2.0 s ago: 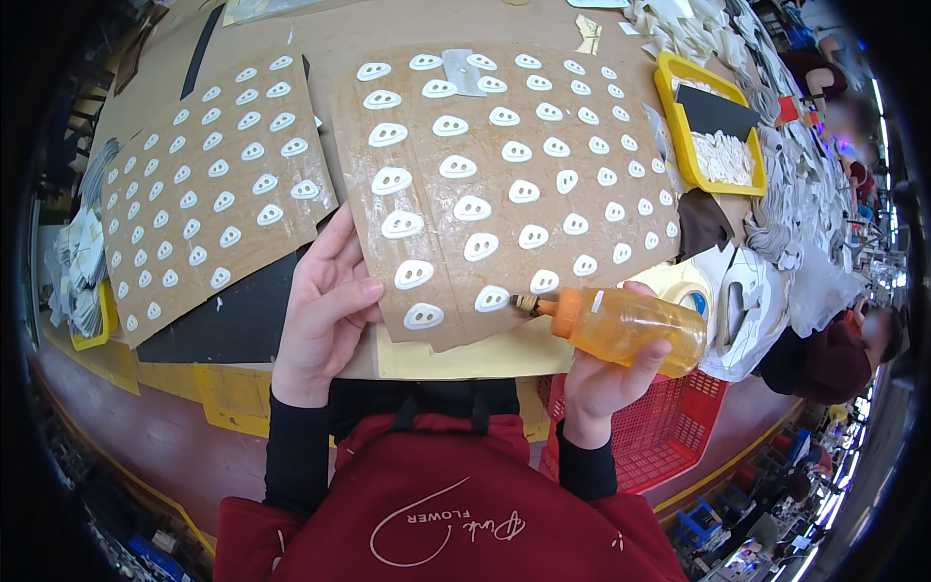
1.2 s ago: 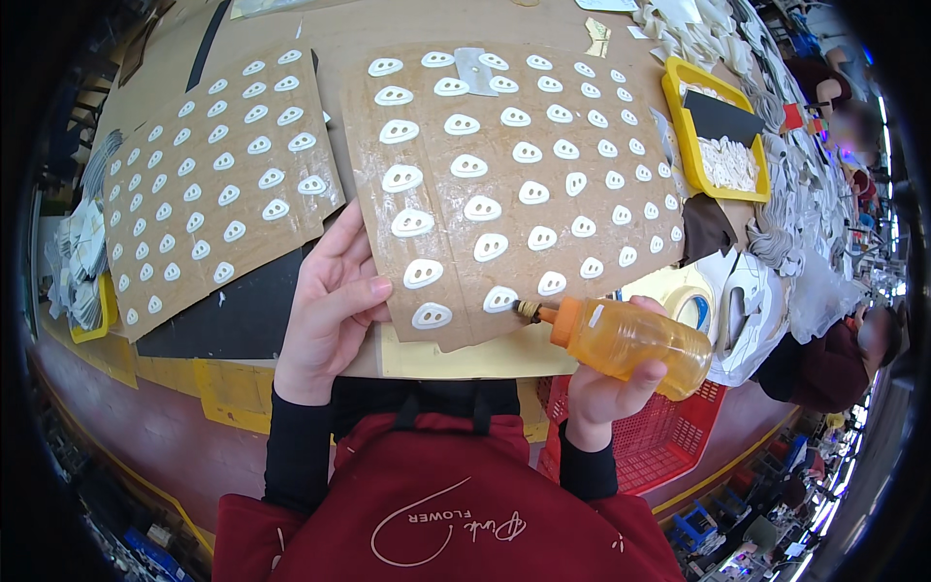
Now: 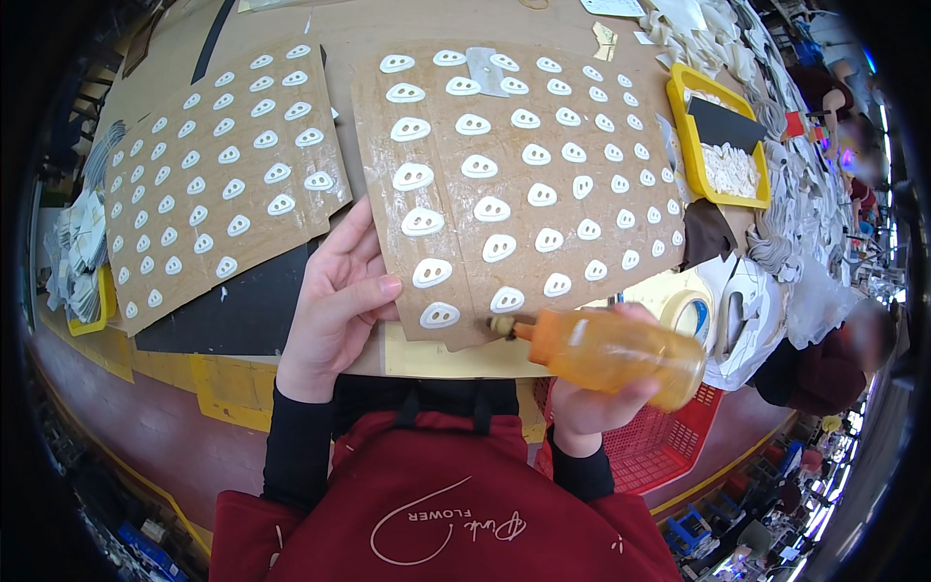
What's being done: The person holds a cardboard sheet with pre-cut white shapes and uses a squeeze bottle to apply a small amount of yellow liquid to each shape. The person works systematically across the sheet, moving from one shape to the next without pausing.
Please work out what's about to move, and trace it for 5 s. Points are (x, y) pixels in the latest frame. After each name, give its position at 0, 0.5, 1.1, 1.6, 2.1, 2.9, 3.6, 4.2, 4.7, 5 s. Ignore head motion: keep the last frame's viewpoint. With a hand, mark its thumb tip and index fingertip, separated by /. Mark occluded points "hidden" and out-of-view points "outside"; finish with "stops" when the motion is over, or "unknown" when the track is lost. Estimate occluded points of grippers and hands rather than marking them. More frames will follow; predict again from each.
cardboard sheet with white shapes and a gray tape patch: (527, 188) (525, 188) (521, 188) (521, 188) (526, 187) hidden (547, 194) stops
squeeze bottle of yellow liquid with orange cap: (611, 352) (632, 240) (606, 211) (585, 231) (695, 244) (658, 300) (654, 329) (663, 278) (662, 279) (666, 271)
right hand: (667, 380)/(634, 302) (688, 214)/(635, 188) (608, 191)/(596, 182) (567, 231)/(566, 190) (762, 235)/(698, 198) (704, 323)/(680, 255) (721, 372)/(681, 275) (717, 286)/(675, 236) (705, 284)/(680, 239) (709, 278)/(683, 229)

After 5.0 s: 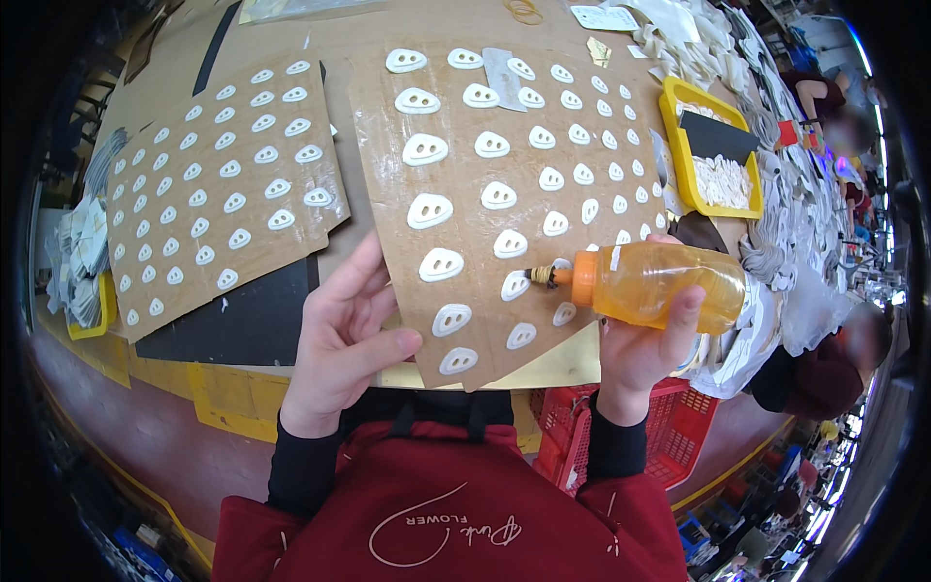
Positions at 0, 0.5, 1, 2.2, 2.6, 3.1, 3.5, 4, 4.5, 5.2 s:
cardboard sheet with white shapes and a gray tape patch: (541, 214) (539, 214) (533, 216) (520, 216) (529, 218) stops
squeeze bottle of yellow liquid with orange cap: (655, 285) (658, 280) (660, 281) (771, 254) (658, 250) (650, 231) (651, 225) (648, 219) (629, 249) (645, 284)
left hand: (420, 345)/(396, 217) (424, 347)/(402, 220) (428, 349)/(411, 218) (408, 324)/(396, 218) (411, 340)/(392, 224) (414, 346)/(396, 226) stops
right hand: (696, 292)/(672, 243) (709, 290)/(676, 231) (695, 309)/(673, 212) (819, 250)/(754, 192) (703, 257)/(668, 195) (685, 229)/(659, 184) (694, 222)/(657, 175) (674, 227)/(660, 155) (609, 297)/(626, 179) (641, 333)/(641, 215)

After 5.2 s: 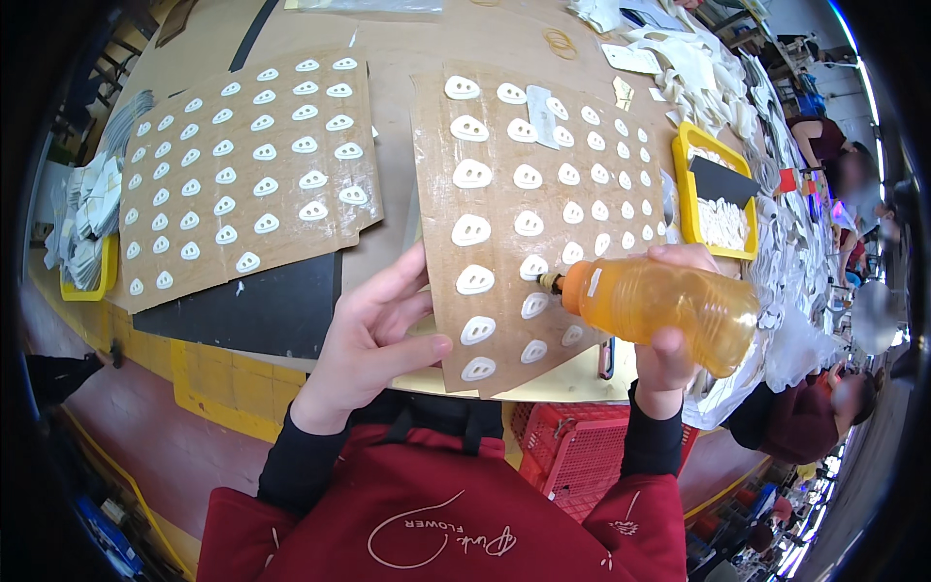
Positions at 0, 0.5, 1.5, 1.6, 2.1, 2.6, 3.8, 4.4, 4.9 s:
cardboard sheet with white shapes and a gray tape patch: (563, 243) (557, 245) (540, 252) (542, 247) (542, 249) (542, 252) (538, 243) (549, 256) (553, 265)
squeeze bottle of yellow liquid with orange cap: (659, 307) (685, 286) (618, 333) (617, 331) (606, 344) (625, 327) (729, 387) (693, 386) (703, 380)
left hand: (448, 350)/(442, 233) (439, 344)/(426, 233) (426, 342)/(407, 246) (429, 338)/(410, 241) unknown
right hand: (656, 346)/(657, 248) (734, 302)/(693, 251) (646, 344)/(635, 295) (641, 349)/(636, 296) (644, 379)/(627, 301) (672, 342)/(633, 291) (762, 407)/(741, 350) (704, 402)/(740, 345) (729, 407)/(740, 339)

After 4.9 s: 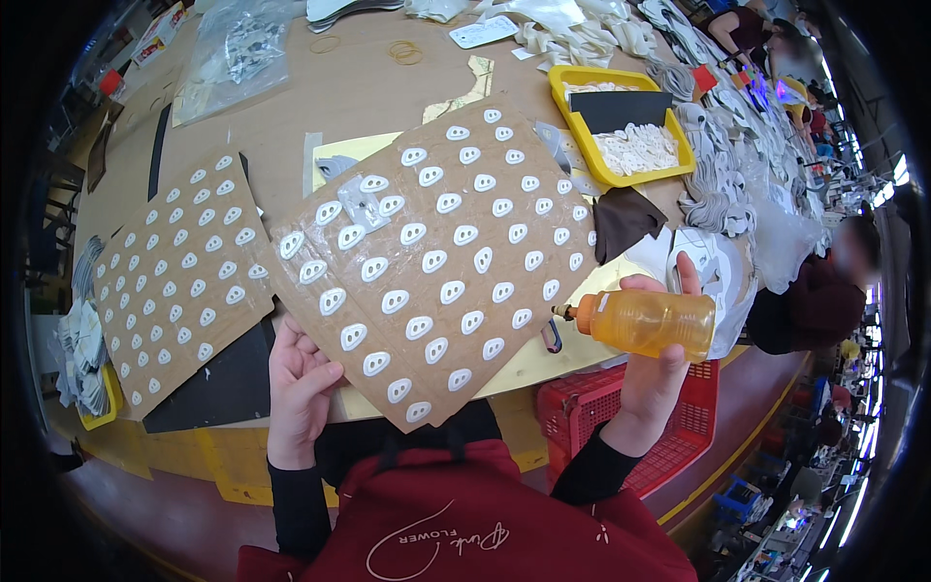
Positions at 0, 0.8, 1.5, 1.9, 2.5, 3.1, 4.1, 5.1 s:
cardboard sheet with white shapes and a gray tape patch: (442, 265) (447, 286) (450, 289) stops
squeeze bottle of yellow liquid with orange cap: (644, 323) (608, 336) (570, 341) (574, 339) (569, 349) (556, 371) (629, 314) (569, 308)
left hand: (341, 365)/(321, 308) (355, 376)/(337, 316) (361, 390)/(338, 316) stops
right hand: (673, 348)/(684, 262) (657, 367)/(622, 276) (616, 348)/(579, 294) (614, 346)/(582, 293) (606, 362)/(585, 303) (581, 400)/(573, 322) (683, 311)/(617, 278) (607, 305)/(571, 262)

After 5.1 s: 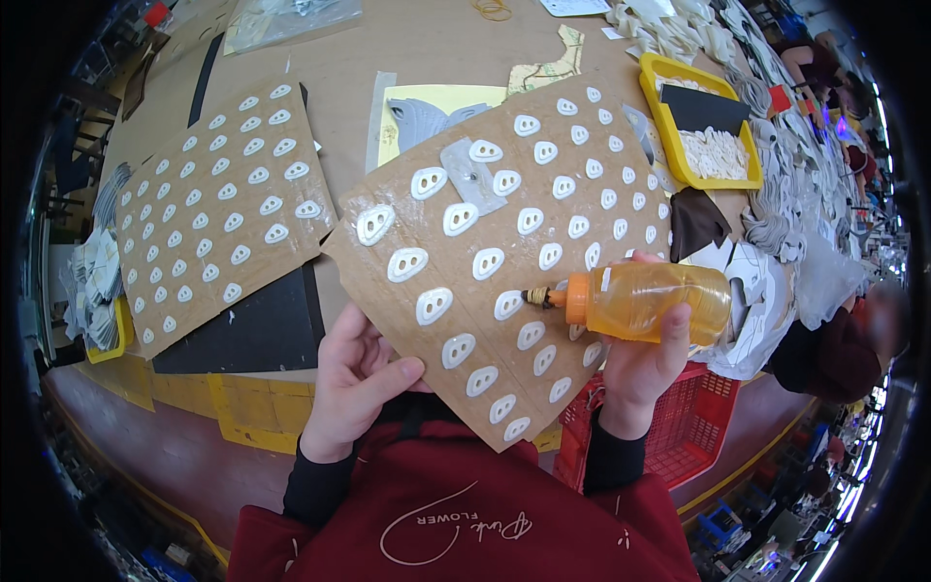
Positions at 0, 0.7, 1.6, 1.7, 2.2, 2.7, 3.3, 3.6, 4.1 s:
cardboard sheet with white shapes and a gray tape patch: (534, 263) (542, 264) (554, 260) (553, 260) (534, 252) (531, 255) (535, 259) stops
squeeze bottle of yellow liquid with orange cap: (646, 303) (660, 288) (665, 299) (661, 309) (701, 248) (692, 260) (655, 253) stops
left hand: (416, 366)/(397, 278) (423, 374)/(411, 285) (431, 375)/(425, 286) (431, 375)/(425, 285) (417, 347)/(409, 265) (410, 348)/(403, 277) (417, 364)/(410, 290) (419, 368)/(412, 295) (420, 374)/(417, 305)
right hand: (688, 308)/(651, 255) (703, 306)/(660, 236) (678, 379)/(641, 229) (653, 405)/(636, 242) (769, 236)/(698, 186) (758, 262)/(707, 207) (708, 260)/(662, 201) (705, 262)/(658, 202) (705, 273)/(662, 199)

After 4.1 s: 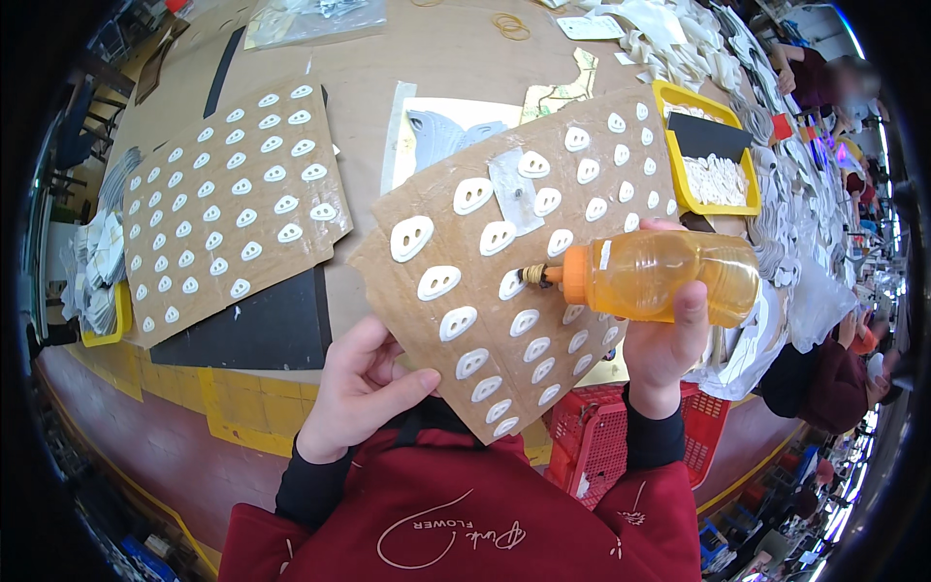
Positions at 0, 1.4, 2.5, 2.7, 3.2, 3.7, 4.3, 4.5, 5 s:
squeeze bottle of yellow liquid with orange cap: (659, 276) (647, 339) (638, 330) (635, 333) (649, 324) (647, 324) (699, 296) (699, 301) (666, 283)
left hand: (429, 379)/(429, 313) (432, 370)/(434, 302) (428, 370)/(427, 303) (427, 369)/(426, 302) (427, 370)/(426, 302) (428, 368)/(427, 300) (424, 360)/(407, 275) (419, 350)/(400, 267) (413, 361)/(403, 281)
right hand: (704, 293)/(667, 223) (626, 422)/(646, 275) (647, 381)/(630, 272) (639, 383)/(631, 274) (668, 361)/(651, 266) (661, 363)/(649, 269) (755, 296)/(687, 246) (762, 300)/(706, 245) (715, 311)/(678, 228)

